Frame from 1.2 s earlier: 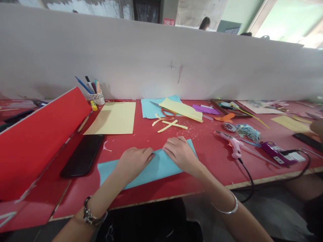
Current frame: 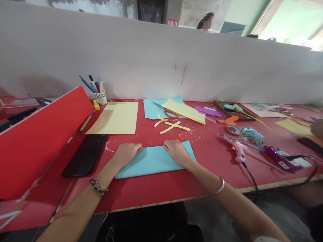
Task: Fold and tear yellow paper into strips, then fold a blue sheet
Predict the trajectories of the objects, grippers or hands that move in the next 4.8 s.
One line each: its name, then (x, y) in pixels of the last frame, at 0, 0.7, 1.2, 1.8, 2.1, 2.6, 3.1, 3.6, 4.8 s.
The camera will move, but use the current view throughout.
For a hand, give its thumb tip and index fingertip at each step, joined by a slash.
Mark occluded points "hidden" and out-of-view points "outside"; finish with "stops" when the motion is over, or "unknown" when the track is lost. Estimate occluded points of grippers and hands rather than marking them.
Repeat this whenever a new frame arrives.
light blue paper sheet: (155, 160) (158, 160) (155, 160) (158, 160) (158, 160) (161, 159) (158, 160) (158, 158) (139, 193)
left hand: (142, 147)/(136, 151) (159, 169)/(162, 157) (128, 175)/(131, 157) (147, 169)/(150, 154) (145, 174)/(144, 153) (143, 174)/(140, 152) (140, 177)/(138, 153) (135, 169)/(141, 166) (114, 174)/(93, 186)
right hand: (164, 146)/(165, 149) (163, 146)/(165, 150) (164, 146)/(166, 150) (165, 147)/(165, 150) (167, 146)/(165, 148) (152, 203)/(147, 176) (194, 187)/(189, 168) (188, 172)/(183, 165) (192, 160)/(190, 165)

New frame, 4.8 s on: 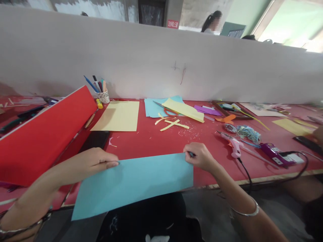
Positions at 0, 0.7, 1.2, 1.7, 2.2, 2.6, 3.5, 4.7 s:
light blue paper sheet: (141, 180) (143, 157) (141, 169) (159, 162) (158, 158) (157, 169) (154, 167) (159, 163)
left hand: (119, 163)/(101, 173) (126, 147)/(125, 148) (149, 148)/(144, 155) (114, 146)/(109, 154) (155, 149)/(151, 150) (163, 152)/(155, 158) (148, 151)/(148, 155) (116, 149)/(115, 155)
right hand: (189, 153)/(188, 158) (164, 147)/(166, 152) (157, 150)/(162, 156) (184, 146)/(189, 152) (177, 146)/(176, 151) (166, 151)/(165, 158) (184, 141)/(176, 137) (174, 149)/(176, 154)

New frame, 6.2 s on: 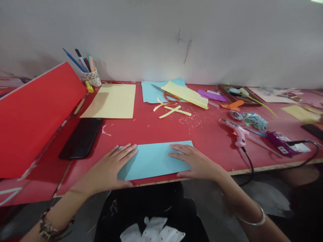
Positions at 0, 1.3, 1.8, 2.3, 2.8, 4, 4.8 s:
light blue paper sheet: (155, 160) (154, 163) (157, 150) (156, 138) (158, 137) (156, 144) (155, 144)
left hand: (132, 183)/(137, 150) (115, 173)/(131, 158) (126, 140)/(124, 125) (147, 162)/(151, 141) (148, 163)/(151, 146) (139, 153)/(136, 155) (136, 151)/(132, 155)
right hand: (176, 176)/(168, 156) (179, 180)/(170, 160) (179, 137)/(186, 143) (177, 124)/(172, 115) (167, 164)/(161, 149) (172, 149)/(174, 150) (175, 145)/(176, 151)

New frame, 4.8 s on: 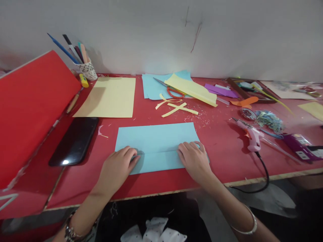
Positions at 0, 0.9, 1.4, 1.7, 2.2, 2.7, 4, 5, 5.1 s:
left hand: (137, 156)/(132, 159) (162, 179)/(166, 159) (130, 212)/(138, 172) (129, 191)/(125, 176) (157, 197)/(162, 165) (154, 199)/(160, 166) (168, 196)/(171, 165) (120, 199)/(117, 180) (117, 198)/(117, 179)
right hand: (180, 149)/(181, 155) (180, 149)/(181, 154) (181, 148)/(182, 155) (181, 148)/(182, 155) (180, 150)/(182, 153) (192, 147)/(193, 152) (192, 147)/(194, 152) (144, 190)/(139, 168) (130, 204)/(128, 175)

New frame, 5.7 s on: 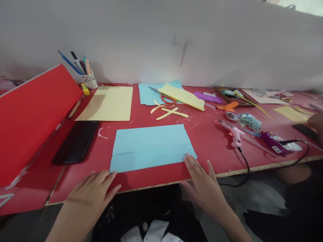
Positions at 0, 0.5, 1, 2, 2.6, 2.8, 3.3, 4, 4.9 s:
light blue paper sheet: (152, 147) (153, 146) (152, 142) (154, 142) (151, 147) (154, 146) (157, 142) (153, 149) (151, 150)
left hand: (113, 183)/(114, 175) (135, 170)/(140, 154) (143, 154)/(142, 161) (138, 152)/(140, 154) (152, 151)/(146, 157) (127, 148)/(123, 155) (94, 148)/(97, 156) (133, 163)/(136, 160) (140, 188)/(140, 157)
right hand: (183, 179)/(183, 158) (172, 164)/(167, 152) (158, 154)/(160, 159) (172, 147)/(169, 144) (167, 152)/(174, 159) (175, 150)/(180, 156) (178, 152)/(178, 157) (172, 152)/(170, 149) (176, 156)/(176, 141)

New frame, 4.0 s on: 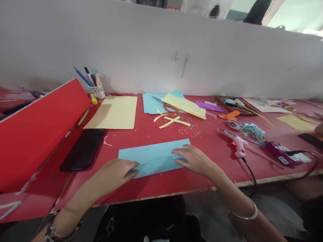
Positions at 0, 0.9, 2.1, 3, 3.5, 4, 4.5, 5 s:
light blue paper sheet: (156, 158) (154, 158) (154, 143) (157, 143) (157, 146) stops
left hand: (136, 171)/(139, 168) (142, 198)/(143, 166) (126, 158)/(135, 159) (133, 157)/(139, 160) (140, 170)/(142, 171) (142, 166)/(134, 174) (141, 164)/(134, 172) (139, 164)/(132, 172)
right hand: (175, 161)/(172, 158) (179, 166)/(178, 150) (176, 155)/(174, 154) (176, 154)/(172, 158) (172, 163)/(169, 167) (170, 160)/(176, 162) (170, 157)/(175, 161) (170, 156)/(176, 162)

